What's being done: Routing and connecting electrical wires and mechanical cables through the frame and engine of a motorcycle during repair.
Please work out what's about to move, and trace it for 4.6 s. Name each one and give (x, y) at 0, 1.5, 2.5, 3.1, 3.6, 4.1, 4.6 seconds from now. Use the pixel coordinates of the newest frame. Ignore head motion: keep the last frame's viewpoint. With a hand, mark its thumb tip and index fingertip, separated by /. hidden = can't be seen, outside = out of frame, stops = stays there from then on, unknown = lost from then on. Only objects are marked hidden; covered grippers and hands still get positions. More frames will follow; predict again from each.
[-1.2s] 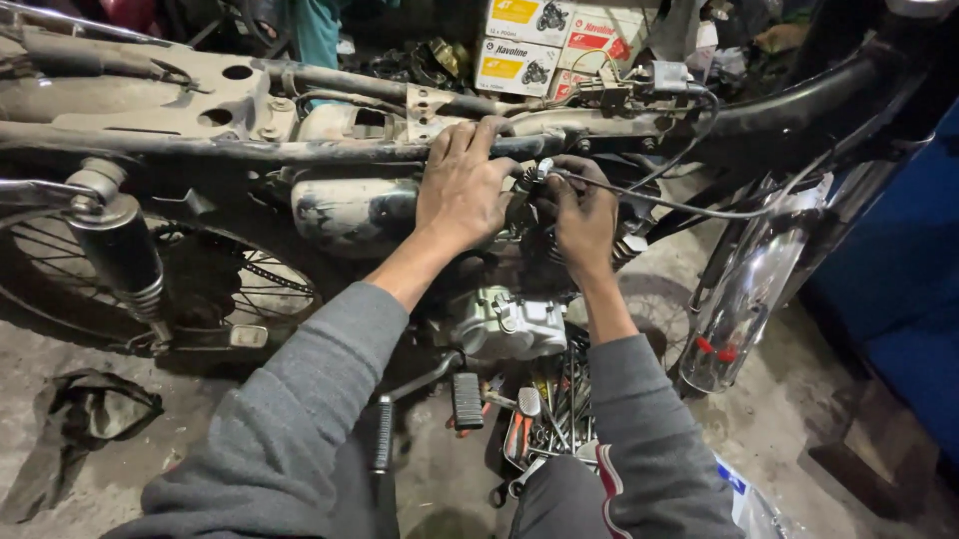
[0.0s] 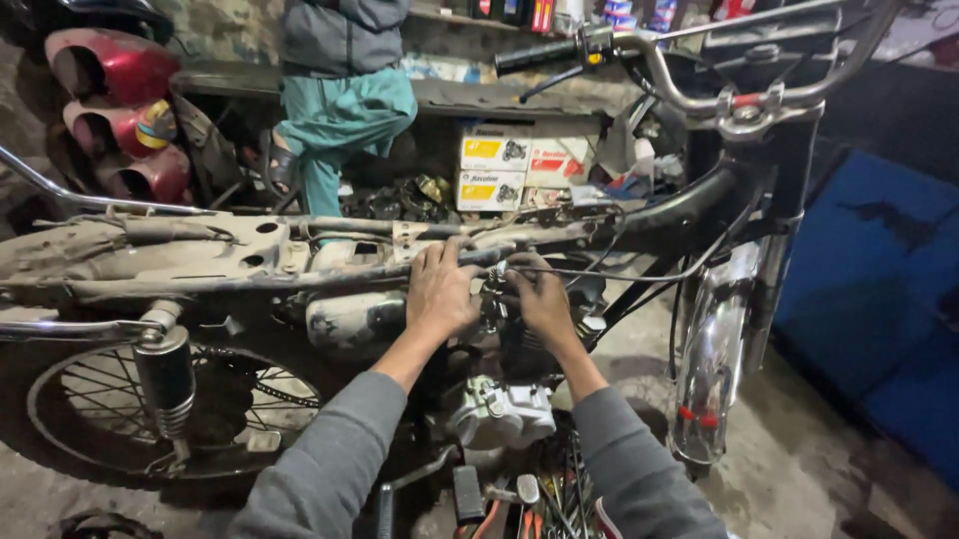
black throttle cable with metal cap and spring: (587, 274) (582, 271) (573, 276) (567, 272) (571, 287) (575, 311) (572, 278)
right hand: (508, 271)/(505, 257) (509, 266)/(504, 275) (498, 276)/(498, 264) (494, 285)/(507, 265) (493, 284)/(501, 259) (493, 296)/(503, 274) (507, 270)/(504, 265)

